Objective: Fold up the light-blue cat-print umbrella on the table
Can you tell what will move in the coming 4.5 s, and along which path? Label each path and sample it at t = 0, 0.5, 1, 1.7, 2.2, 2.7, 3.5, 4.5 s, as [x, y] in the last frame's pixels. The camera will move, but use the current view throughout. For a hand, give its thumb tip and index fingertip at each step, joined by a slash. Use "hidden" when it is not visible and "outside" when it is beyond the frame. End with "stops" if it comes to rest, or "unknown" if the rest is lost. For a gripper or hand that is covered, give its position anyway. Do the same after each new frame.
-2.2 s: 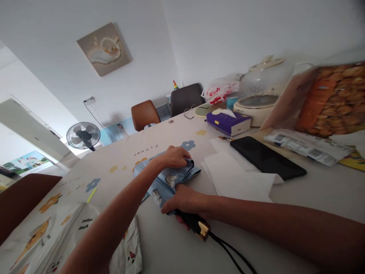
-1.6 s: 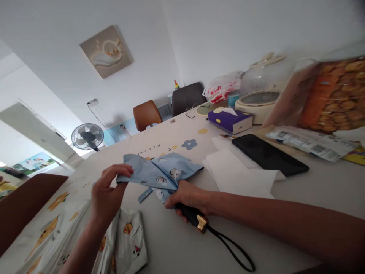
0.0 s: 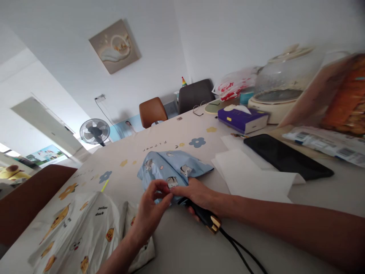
light-blue cat-print umbrella: [175, 177] [177, 171] [175, 174] [176, 170] [178, 167] [177, 165] [171, 177] [181, 180]
left hand: [171, 192]/[167, 186] [133, 154]/[137, 155] [127, 155]/[128, 161] [127, 158]/[127, 160] [157, 171]/[153, 163] [155, 145]/[152, 141] [149, 152]/[155, 148] [165, 154]/[165, 149]
right hand: [172, 188]/[176, 192] [172, 192]/[175, 183] [173, 192]/[177, 189] [173, 188]/[178, 187] [173, 188]/[175, 176] [176, 194]/[174, 179] [170, 210]/[170, 203] [172, 194]/[179, 196]

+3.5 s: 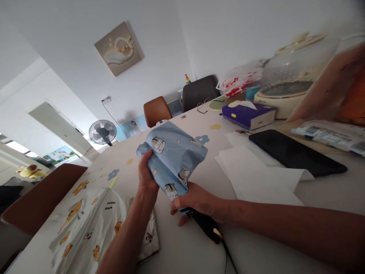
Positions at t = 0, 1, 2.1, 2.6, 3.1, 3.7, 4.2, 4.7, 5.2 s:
light-blue cat-print umbrella: [174, 174] [184, 177] [183, 178] [178, 176] [177, 178] [178, 169] [179, 160] [178, 165] [177, 174]
left hand: [152, 150]/[158, 147] [169, 152]/[168, 147] [156, 152]/[159, 148] [149, 192]/[154, 186] [144, 209]/[152, 202] [145, 204]/[154, 197] [180, 182]/[172, 162] [158, 152]/[157, 148] [152, 146]/[157, 147]
right hand: [173, 205]/[173, 199] [175, 190]/[182, 192] [176, 191]/[179, 193] [177, 176]/[183, 193] [179, 175]/[183, 195] [175, 182]/[184, 189] [176, 181]/[176, 180] [177, 194]/[177, 189] [175, 197]/[179, 194]

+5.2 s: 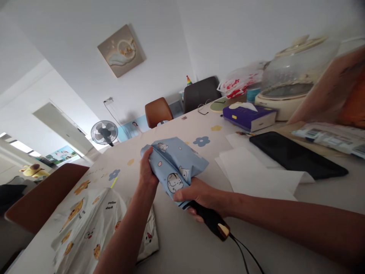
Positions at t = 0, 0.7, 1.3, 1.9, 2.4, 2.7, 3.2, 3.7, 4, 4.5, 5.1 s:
light-blue cat-print umbrella: [177, 175] [179, 170] [182, 164] [177, 168] [175, 170] [176, 170] [175, 167] [176, 168] [179, 169] [184, 172] [185, 172]
left hand: [153, 147]/[158, 147] [155, 153]/[154, 151] [176, 161]/[177, 158] [168, 159]/[168, 158] [165, 158]/[166, 156] [164, 158]/[172, 155] [161, 157]/[171, 154] unknown
right hand: [175, 197]/[179, 194] [178, 184]/[182, 188] [182, 193]/[183, 193] [177, 193]/[175, 188] [175, 192]/[179, 193] [177, 189]/[184, 194] [174, 193]/[178, 196] [176, 191]/[176, 195] [176, 188]/[181, 189] [177, 186]/[185, 192] [180, 183]/[186, 193]

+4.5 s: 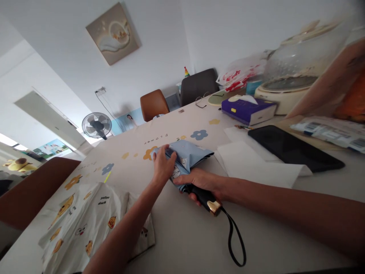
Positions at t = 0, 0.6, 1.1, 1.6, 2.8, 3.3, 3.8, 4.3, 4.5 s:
light-blue cat-print umbrella: [182, 166] [183, 166] [180, 169] [178, 172] [178, 172] [179, 171] [185, 156] stops
left hand: [175, 152]/[171, 146] [180, 150]/[180, 149] [173, 148]/[171, 146] [174, 154]/[176, 151] [168, 154]/[169, 150] [165, 145]/[164, 143] [167, 140]/[169, 144] [175, 148]/[175, 146] [175, 147]/[178, 149]
right hand: [174, 180]/[182, 186] [177, 177]/[183, 187] [176, 185]/[182, 188] [176, 189]/[182, 190] [175, 189]/[182, 189] [176, 187]/[183, 188] [180, 174]/[187, 180] [177, 177]/[179, 176] [175, 175]/[175, 178]

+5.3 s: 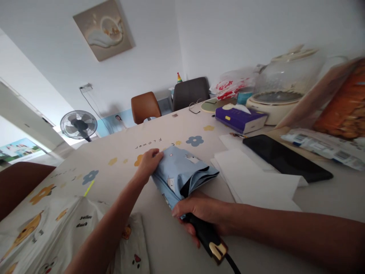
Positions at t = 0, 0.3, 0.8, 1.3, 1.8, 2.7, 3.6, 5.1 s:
left hand: [162, 152]/[161, 152] [162, 153]/[162, 155] [148, 144]/[146, 140] [136, 139]/[136, 137] [148, 154]/[152, 147] unknown
right hand: [176, 212]/[180, 219] [176, 213]/[181, 219] [176, 213]/[181, 217] [176, 213]/[180, 219] [175, 214]/[180, 219] [175, 213]/[179, 220] [176, 211]/[178, 215] [179, 173]/[174, 197]

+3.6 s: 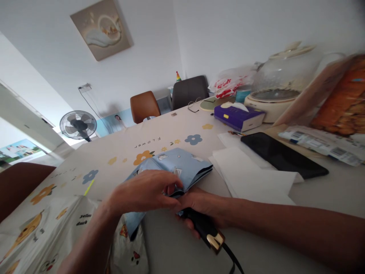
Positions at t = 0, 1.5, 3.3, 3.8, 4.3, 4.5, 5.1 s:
light-blue cat-print umbrella: [177, 177] [175, 177] [184, 159] [178, 171] [178, 172] [177, 181] [177, 186]
right hand: [174, 208]/[176, 211] [176, 171]/[172, 195] [181, 190]/[187, 197] [178, 211]/[191, 225] [174, 206]/[165, 204] [173, 206]/[175, 214] [170, 209]/[174, 221]

